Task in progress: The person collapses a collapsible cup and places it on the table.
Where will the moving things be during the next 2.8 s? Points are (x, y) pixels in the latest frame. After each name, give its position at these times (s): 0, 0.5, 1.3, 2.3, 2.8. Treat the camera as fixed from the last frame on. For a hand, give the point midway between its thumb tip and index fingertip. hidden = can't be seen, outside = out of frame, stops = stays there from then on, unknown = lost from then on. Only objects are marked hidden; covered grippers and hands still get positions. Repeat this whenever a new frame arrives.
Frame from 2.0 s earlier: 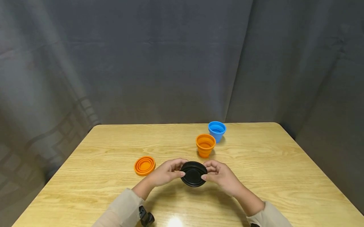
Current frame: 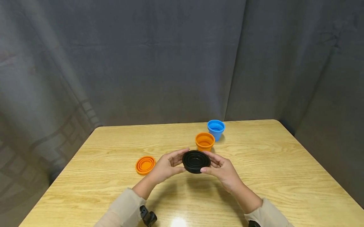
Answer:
black collapsible cup: (196, 161) (194, 162) (190, 163) (181, 160) (179, 161)
left hand: (190, 161) (192, 162) (192, 164) (183, 161) (180, 161)
right hand: (205, 161) (202, 162) (200, 163) (216, 144) (215, 141)

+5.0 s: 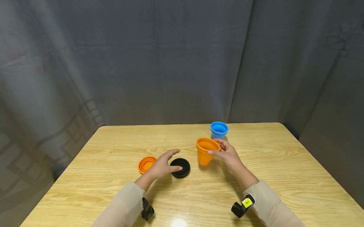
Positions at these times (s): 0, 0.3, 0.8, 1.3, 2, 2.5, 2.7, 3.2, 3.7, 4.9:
orange collapsible cup: (207, 151) (204, 155) (199, 163) (198, 174) (197, 178) (195, 180) (195, 180) (196, 175) (193, 164) (195, 163)
left hand: (182, 159) (186, 158) (191, 159) (194, 171) (192, 174) (192, 170) (192, 170) (193, 168) (190, 159) (193, 160)
right hand: (214, 146) (210, 150) (206, 158) (204, 163) (204, 168) (204, 172) (204, 174) (204, 170) (202, 166) (206, 164)

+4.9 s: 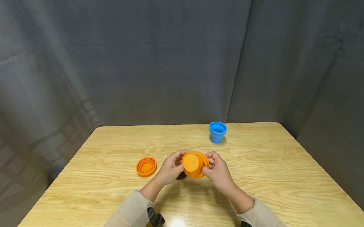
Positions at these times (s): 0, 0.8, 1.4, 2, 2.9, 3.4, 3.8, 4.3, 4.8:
orange collapsible cup: (195, 165) (196, 169) (196, 173) (196, 172) (197, 168) (198, 167) (199, 166) (198, 166) (199, 169)
left hand: (192, 161) (192, 167) (194, 169) (195, 170) (196, 162) (196, 163) (197, 162) (196, 162) (196, 167)
right hand: (205, 165) (207, 167) (205, 171) (204, 173) (204, 168) (206, 165) stops

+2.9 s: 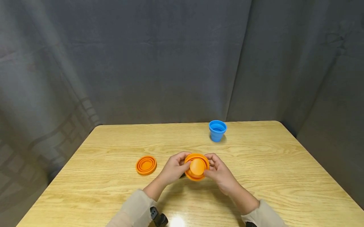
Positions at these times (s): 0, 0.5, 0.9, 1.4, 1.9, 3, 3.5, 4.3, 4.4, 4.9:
right hand: (204, 167) (206, 164) (208, 164) (207, 165) (208, 166) (210, 161) (210, 163) stops

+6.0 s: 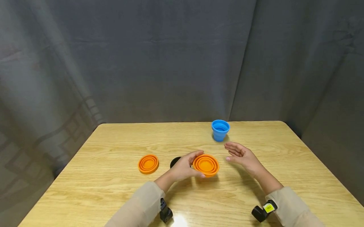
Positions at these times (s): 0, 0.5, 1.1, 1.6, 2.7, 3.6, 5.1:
orange collapsible cup: (206, 165) (209, 169) (210, 169) (211, 170) (211, 171) (213, 173) (213, 173)
blue collapsible cup: (221, 131) (221, 131) (221, 131) (221, 130) (220, 131) (214, 134) (204, 171)
left hand: (207, 164) (211, 168) (213, 168) (214, 169) (214, 169) (202, 152) (198, 166)
right hand: (229, 151) (233, 141) (234, 131) (230, 128) (225, 127) (221, 130) (212, 158)

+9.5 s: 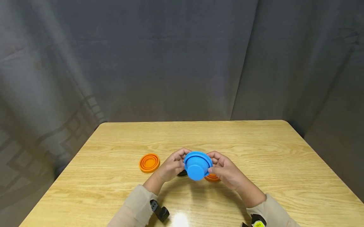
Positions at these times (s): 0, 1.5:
left hand: (192, 162) (198, 166)

